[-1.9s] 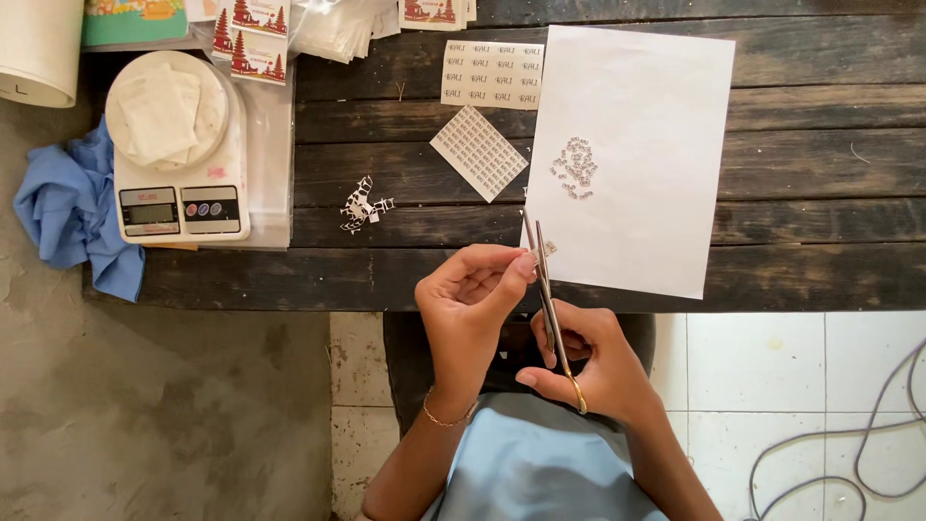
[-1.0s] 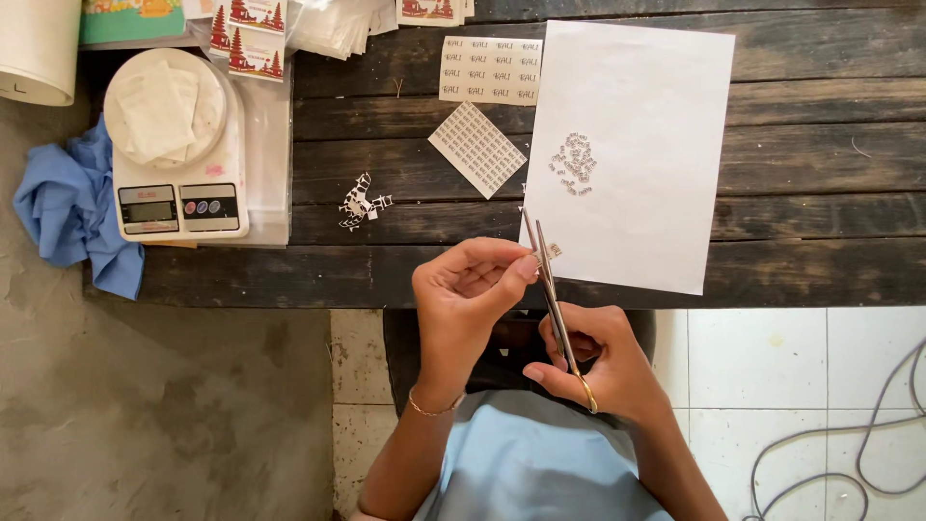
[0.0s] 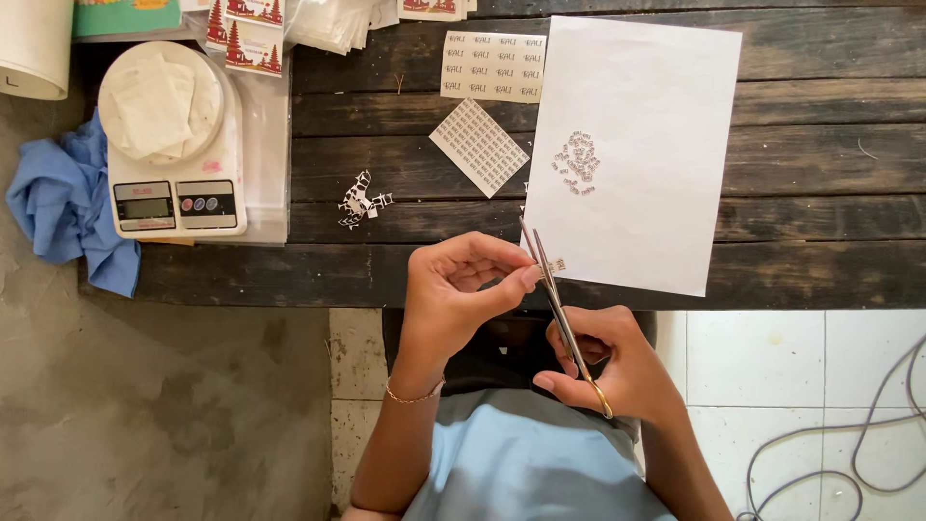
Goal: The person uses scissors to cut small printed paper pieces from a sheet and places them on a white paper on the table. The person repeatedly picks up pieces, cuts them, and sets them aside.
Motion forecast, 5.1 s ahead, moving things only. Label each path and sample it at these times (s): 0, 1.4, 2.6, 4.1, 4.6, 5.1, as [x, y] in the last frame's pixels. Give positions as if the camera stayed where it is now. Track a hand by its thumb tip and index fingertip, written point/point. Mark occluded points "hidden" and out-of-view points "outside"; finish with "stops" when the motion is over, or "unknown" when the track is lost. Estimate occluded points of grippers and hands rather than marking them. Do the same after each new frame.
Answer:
steel scissors with gold handles: [558, 313] [595, 283] [635, 239] [564, 257] [537, 294] [540, 293]
tiny printed paper label: [553, 266] [596, 242] [576, 272] [513, 239] [520, 246] [525, 250]
left hand: [536, 278]/[526, 263] [591, 244]/[584, 243] [568, 278]/[569, 274] [507, 238]/[507, 244] [520, 248]/[514, 254] [528, 257]/[522, 263]
right hand: [534, 380]/[561, 365] [567, 323]/[585, 338] [584, 274]/[584, 268] [507, 317]/[523, 301] [494, 347]/[517, 337] [497, 342]/[518, 338]

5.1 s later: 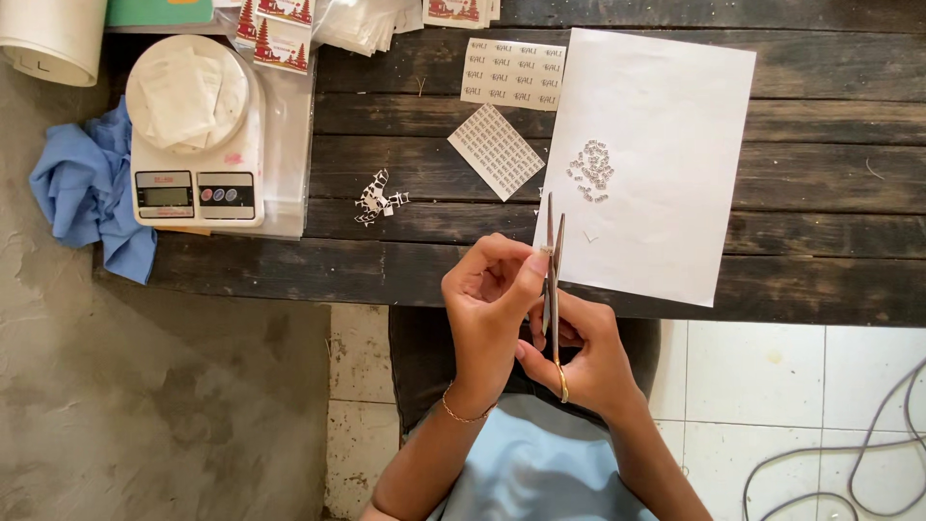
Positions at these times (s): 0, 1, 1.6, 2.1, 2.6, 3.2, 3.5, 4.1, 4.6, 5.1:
steel scissors with gold handles: [554, 295] [560, 304] [559, 305] [559, 306] [561, 312] [558, 316] [557, 314] [552, 316] stops
tiny printed paper label: [546, 250] [548, 258] [544, 257] [540, 260] [534, 267] [525, 274] [529, 275] [518, 277] [517, 277] [508, 274]
left hand: [548, 257]/[541, 263] [553, 262]/[543, 263] [547, 261]/[541, 264] [543, 265]/[534, 266] [534, 276]/[528, 271] [520, 280]/[516, 275] [521, 283]/[521, 277] [511, 285]/[511, 278] [511, 284]/[510, 276] [499, 284]/[501, 279]
right hand: [511, 341]/[531, 339] [530, 351]/[548, 355] [534, 350]/[553, 358] [545, 356]/[568, 365] [550, 362]/[577, 369] [556, 367]/[580, 373] [547, 372]/[571, 370] [553, 365]/[574, 369] stops

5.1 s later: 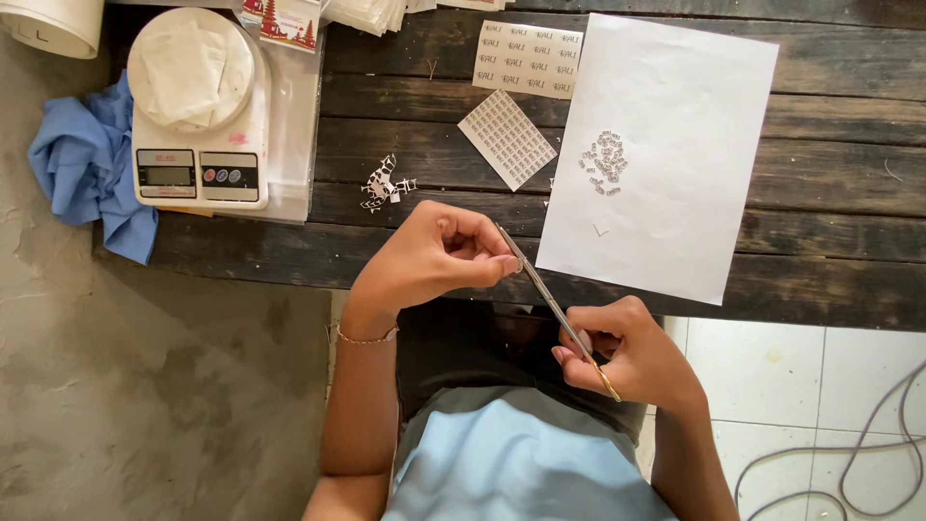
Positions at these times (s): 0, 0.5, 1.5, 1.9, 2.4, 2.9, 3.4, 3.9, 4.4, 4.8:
steel scissors with gold handles: [553, 307] [568, 233] [599, 214] [689, 165] [661, 144] [690, 135] stops
tiny printed paper label: [519, 265] [520, 264] [541, 269] [622, 197] [616, 182] hidden hidden hidden hidden hidden
thin white paper trimming: hidden hidden hidden hidden hidden [540, 189] [549, 184] [547, 192] [383, 174] [375, 177]
left hand: [510, 275]/[512, 270] [507, 265]/[512, 263] [512, 237]/[522, 254] [539, 252]/[542, 246] [566, 199]/[564, 194] [524, 196]/[517, 196] [542, 187]/[546, 173] [547, 191]/[541, 192] [386, 175]/[378, 180] [376, 182]/[371, 186]
right hand: [558, 358]/[583, 364] [539, 289]/[533, 284] [542, 277]/[544, 271] [621, 201]/[623, 201] [620, 180]/[626, 188] [643, 168]/[641, 181] stops

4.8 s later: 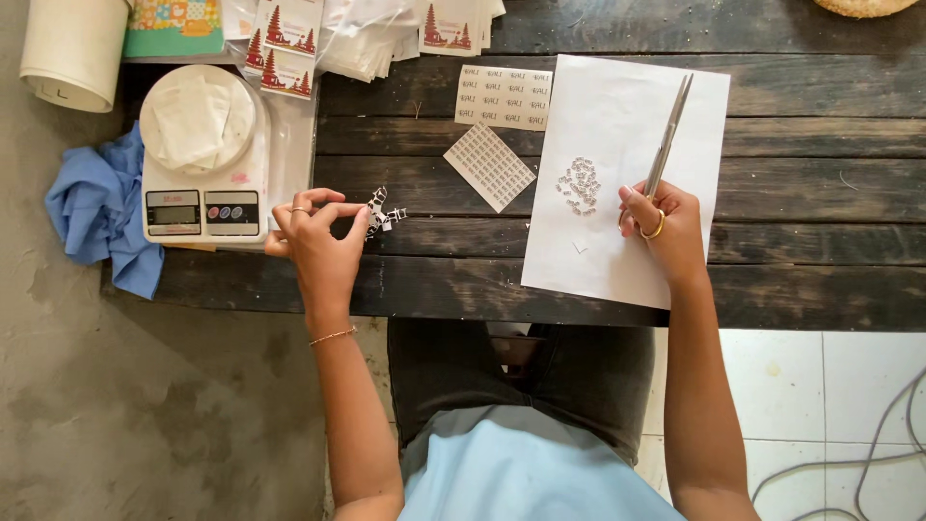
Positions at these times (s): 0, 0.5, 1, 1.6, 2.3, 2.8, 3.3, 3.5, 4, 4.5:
steel scissors with gold handles: [661, 156] [666, 156] [671, 157] [672, 157] [676, 218] [725, 252] [575, 302] [564, 303] stops
small square printed paper piece: [580, 246] [580, 246] [581, 245] [583, 244] [572, 285] [574, 270] [552, 251] stops
left hand: [370, 212]/[365, 216] [394, 198]/[409, 211] [582, 252]/[570, 237] [578, 253]/[579, 238] [559, 281]/[576, 295] [573, 275]/[566, 262] [546, 256]/[538, 248] [552, 259]/[542, 256] [553, 263]/[541, 259] [558, 269]/[545, 262]
right hand: [619, 185]/[620, 202] [622, 186]/[622, 203] [627, 187]/[625, 205] [627, 188]/[625, 206] [573, 280]/[604, 278] [573, 266]/[611, 282] [523, 383]/[546, 340] [517, 384]/[543, 343] [516, 381]/[543, 349] [520, 376]/[547, 353]

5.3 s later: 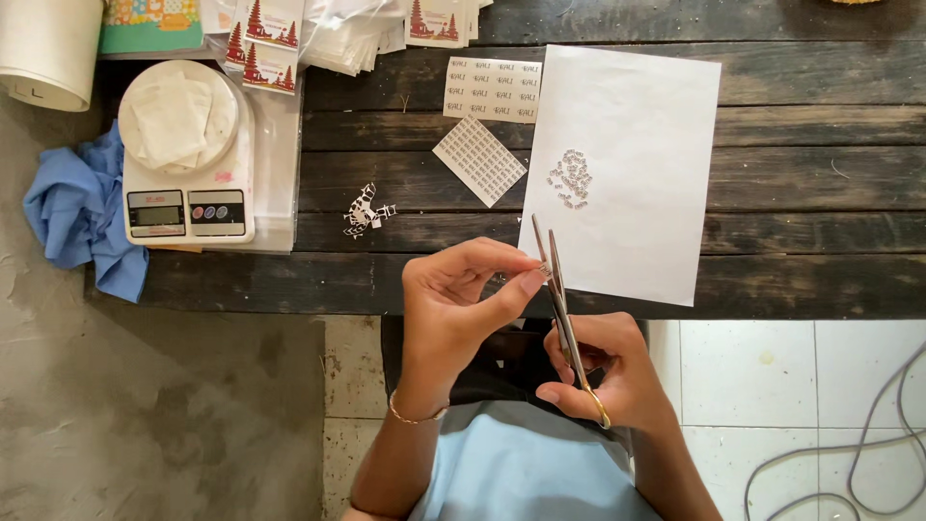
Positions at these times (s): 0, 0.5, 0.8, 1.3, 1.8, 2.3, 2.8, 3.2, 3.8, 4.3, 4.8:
steel scissors with gold handles: [561, 314] [561, 319] [565, 319] [561, 320] [561, 316] [558, 315] [544, 306] [437, 274] [477, 218] [655, 208] [649, 228]
small square printed paper piece: [546, 271] [541, 275] [541, 276] [536, 276] [544, 274] [541, 274] [523, 260] [403, 228] [410, 224] [566, 253] [571, 241]
left hand: [537, 276]/[534, 270] [535, 280]/[527, 272] [537, 281]/[517, 264] [528, 273]/[512, 256] [536, 277]/[532, 280] [535, 277]/[528, 278] [515, 263]/[510, 263] [399, 227]/[395, 221] [404, 227]/[397, 219] [564, 262]/[561, 243] [567, 248]/[561, 242]
right hand: [534, 388]/[576, 380] [538, 391]/[584, 380] [540, 388]/[589, 381] [537, 388]/[593, 380] [530, 388]/[579, 382] [528, 385]/[584, 379] [514, 373]/[570, 371] [425, 317]/[457, 326] [443, 262]/[447, 260] [568, 251]/[572, 252] [559, 280]/[574, 281]

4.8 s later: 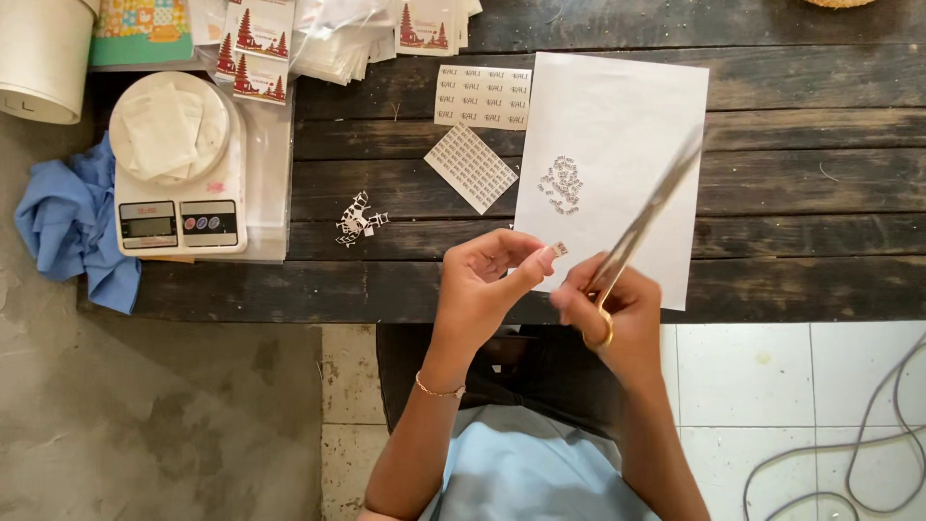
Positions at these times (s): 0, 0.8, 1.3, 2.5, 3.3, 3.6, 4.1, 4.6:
steel scissors with gold handles: [637, 234] [578, 301] [587, 299] [645, 232] [568, 324] [568, 327] stops
small square printed paper piece: [558, 249] [565, 253] [572, 254] [562, 289] [560, 292] stops
left hand: [555, 256]/[549, 251] [560, 259]/[558, 256] [571, 258]/[570, 255] [554, 287]/[558, 285] [544, 293]/[541, 302] [551, 294]/[544, 307] stops
right hand: [549, 287]/[563, 288] [554, 365]/[576, 352] [568, 350]/[592, 358] [565, 288]/[574, 283] [519, 397]/[549, 377] [520, 407]/[548, 380] [529, 403]/[564, 387] [533, 400]/[578, 393]

